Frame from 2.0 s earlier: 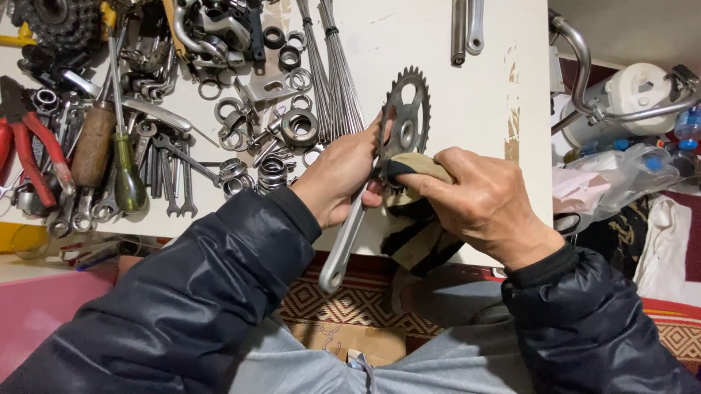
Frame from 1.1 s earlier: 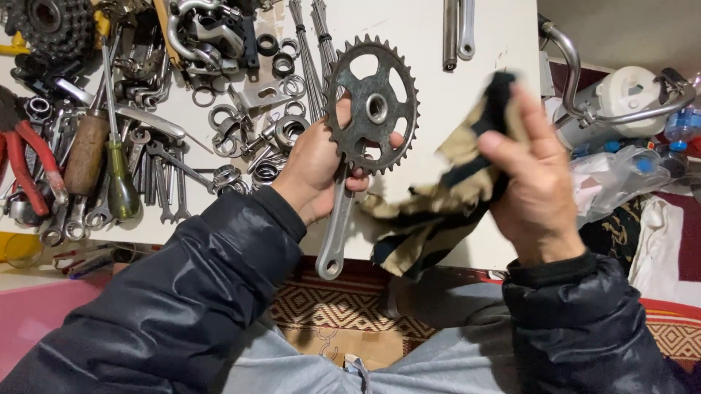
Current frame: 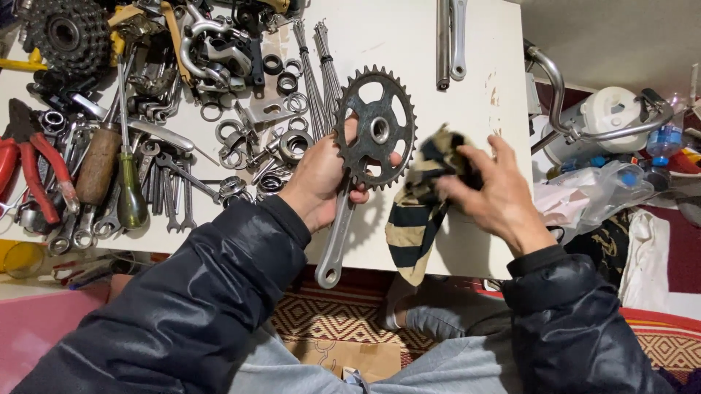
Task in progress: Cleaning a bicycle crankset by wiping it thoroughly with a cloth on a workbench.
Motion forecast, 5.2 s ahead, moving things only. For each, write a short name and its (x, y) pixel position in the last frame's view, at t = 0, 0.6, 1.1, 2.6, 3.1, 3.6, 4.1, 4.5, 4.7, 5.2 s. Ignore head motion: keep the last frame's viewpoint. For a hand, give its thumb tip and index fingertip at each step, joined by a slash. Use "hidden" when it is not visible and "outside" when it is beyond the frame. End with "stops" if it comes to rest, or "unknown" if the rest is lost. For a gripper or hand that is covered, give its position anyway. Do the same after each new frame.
bicycle crankset with chainring and silver arm: (367, 150) (372, 156) (373, 158) (383, 180) (385, 185) (378, 164) (378, 173) (379, 172) (382, 178) (379, 180)
black and tan striped cloth: (425, 202) (453, 168) (433, 166) (430, 166) (427, 162) (493, 145) (385, 181) (382, 185) (402, 171) (398, 172)
left hand: (355, 115)/(373, 137) (364, 123)/(383, 143) (365, 119)/(375, 144) (388, 144)/(385, 169) (395, 152)/(391, 171) (374, 132)/(395, 135) (380, 145)/(394, 155) (374, 148)/(391, 148) (386, 155)/(396, 154) (386, 158)/(397, 153)
right hand: (442, 185)/(461, 148) (511, 141)/(503, 128) (409, 194)/(425, 200) (421, 162)/(425, 142) (419, 147)/(423, 132) (527, 122)/(533, 96) (384, 177)/(382, 141) (381, 175)/(381, 167) (401, 145)/(401, 141) (400, 146)/(400, 138)

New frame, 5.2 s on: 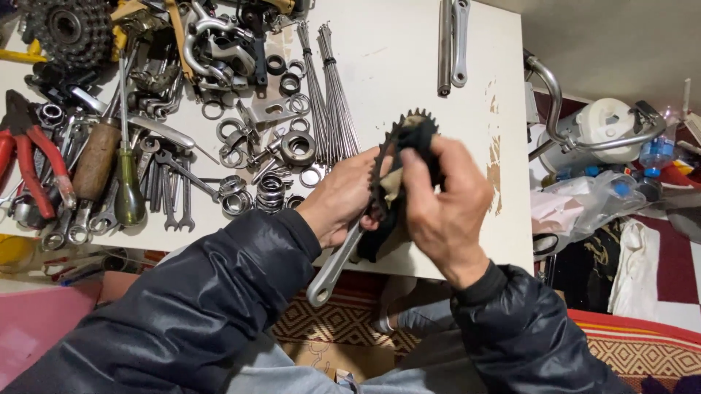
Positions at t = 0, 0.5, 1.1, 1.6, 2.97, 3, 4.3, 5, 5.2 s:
bicycle crankset with chainring and silver arm: (382, 184) (382, 179) (388, 178) (389, 177) (384, 175) (385, 175) (403, 175) (386, 160) (382, 157)
black and tan striped cloth: (402, 177) (383, 199) (409, 202) (420, 208) (432, 198) (427, 203) (414, 212) (430, 217) (414, 222)
left hand: (389, 163)/(400, 158) (379, 152)/(399, 144) (390, 143)/(399, 137) (390, 150)/(405, 148) (384, 144)/(387, 160) (384, 146)/(387, 159) (402, 153)/(412, 141) (373, 138)/(388, 147) (369, 132)/(385, 142)
right hand: (405, 152)/(405, 144) (398, 175)/(383, 163) (432, 162)/(425, 149) (447, 170)/(440, 148) (448, 150)/(451, 130) (439, 156)/(441, 136) (445, 159)/(433, 145) (461, 170)/(452, 142) (419, 193)/(421, 155)

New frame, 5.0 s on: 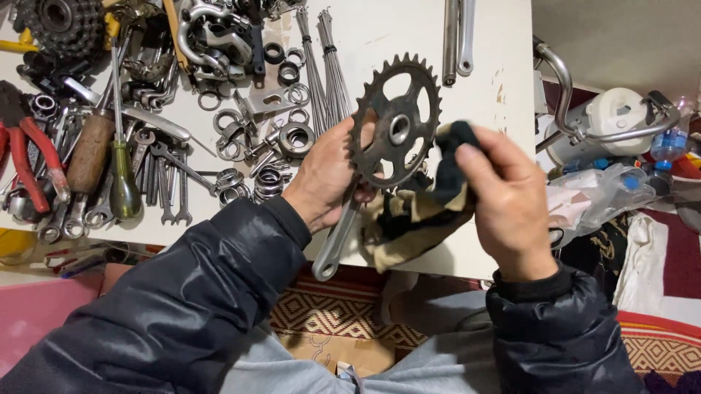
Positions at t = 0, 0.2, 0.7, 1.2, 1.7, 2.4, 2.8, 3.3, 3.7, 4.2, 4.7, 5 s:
bicycle crankset with chainring and silver arm: (383, 147) (379, 144) (385, 155) (378, 145) (378, 147) (383, 153) (379, 149) (380, 150) (384, 157) (383, 157) (380, 184) (380, 189)
black and tan striped cloth: (429, 206) (412, 211) (408, 214) (424, 198) (406, 192) (406, 209) (387, 214) (378, 221) (391, 221) (448, 193) (440, 212) (454, 209)
left hand: (370, 123)/(386, 133) (365, 117)/(382, 127) (377, 121)/(401, 114) (370, 120)/(393, 112) (365, 118)/(379, 134) (378, 130)/(397, 126) (376, 120)/(399, 114) (384, 128)/(398, 113) (373, 117)/(400, 128) (388, 157)/(383, 120) (389, 188)/(384, 155) (387, 195)/(383, 165)
right hand: (462, 156)/(452, 127) (417, 181)/(420, 140) (426, 186)/(406, 161) (454, 166)/(452, 138) (399, 196)/(413, 139) (435, 174)/(427, 144) (406, 201)/(393, 174) (397, 195)/(384, 176) (413, 189)/(406, 163) (511, 137)/(514, 114) (446, 180)/(433, 157) (407, 214)/(402, 189)

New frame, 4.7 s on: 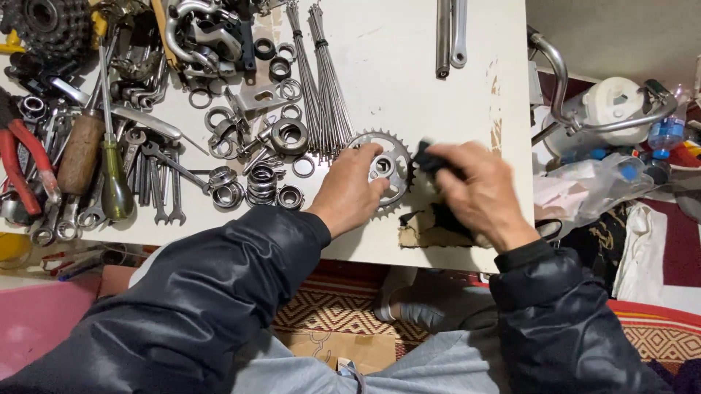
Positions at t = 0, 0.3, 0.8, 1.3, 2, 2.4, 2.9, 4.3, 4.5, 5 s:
bicycle crankset with chainring and silver arm: (375, 180) (375, 185) (390, 191) (385, 193) stops
black and tan striped cloth: (436, 208) (451, 204) (457, 205) (463, 205) (461, 201) (461, 201) (459, 194) (461, 198) (463, 203) (463, 203)
left hand: (384, 184)/(378, 150) (382, 191)/(378, 161) (398, 197)/(395, 166) (394, 197)/(389, 168) stops
right hand: (441, 175)/(427, 152) (402, 210)/(398, 184) (411, 209)/(415, 185) (409, 203)/(410, 187) (409, 173)/(411, 158) (407, 175)/(409, 163) (415, 162)/(413, 149) (417, 169)/(412, 161) (412, 179)/(406, 171) (411, 180)/(408, 167)

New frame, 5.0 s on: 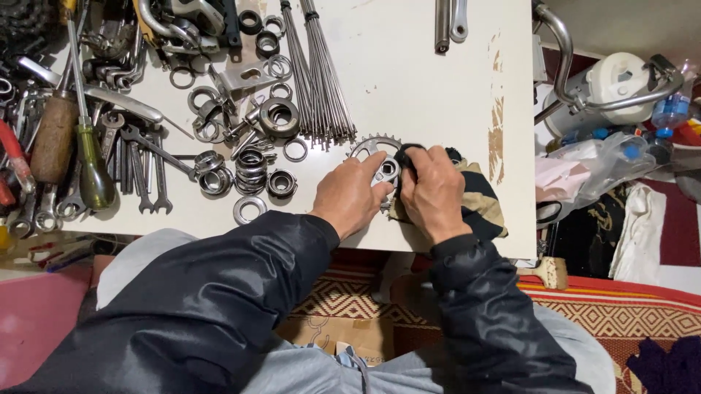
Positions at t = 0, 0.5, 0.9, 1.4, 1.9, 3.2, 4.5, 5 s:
black and tan striped cloth: (462, 193) (460, 188) (459, 186) (462, 191) (453, 186) (418, 174) stops
left hand: (389, 183)/(380, 153) (391, 182)/(381, 152) (389, 182)/(380, 152) (387, 182)/(381, 152) (389, 183)/(381, 153) (370, 200)/(368, 165) (371, 194)/(368, 169) (375, 196)/(369, 172)
right hand: (407, 167)/(404, 154) (414, 156)/(414, 144) (414, 151)/(405, 146) (408, 163)/(404, 152) (409, 158)/(408, 148) (387, 146)/(376, 131) (409, 142)/(398, 131) (405, 142)/(391, 131)

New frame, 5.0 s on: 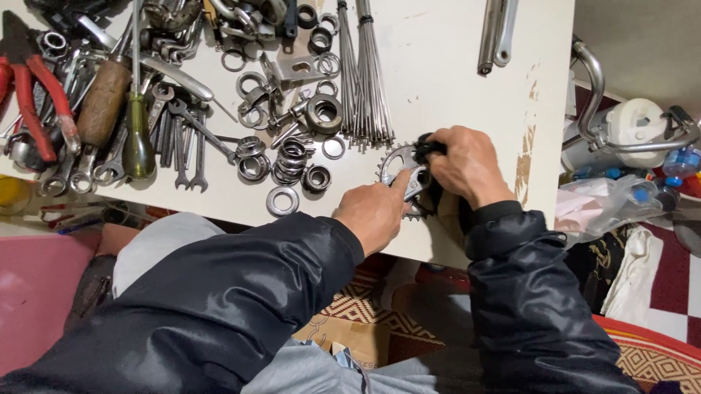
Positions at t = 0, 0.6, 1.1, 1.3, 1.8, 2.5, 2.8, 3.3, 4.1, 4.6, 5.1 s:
left hand: (405, 205)/(399, 180) (404, 205)/(400, 178) (402, 205)/(402, 178) (404, 205)/(402, 182) (403, 205)/(401, 181) (405, 207)/(389, 194) (400, 205)/(384, 196) (404, 204)/(372, 217) (402, 205)/(372, 225) (402, 207)/(372, 230) (402, 208)/(371, 231)
right hand: (438, 156)/(424, 143) (443, 157)/(432, 145) (440, 156)/(429, 146) (449, 163)/(441, 153) (425, 158)/(412, 144) (430, 155)/(425, 136) (405, 167)/(397, 155) (410, 165)/(402, 153) (413, 163)/(396, 158) (410, 168)/(393, 162) (407, 173)/(393, 158)

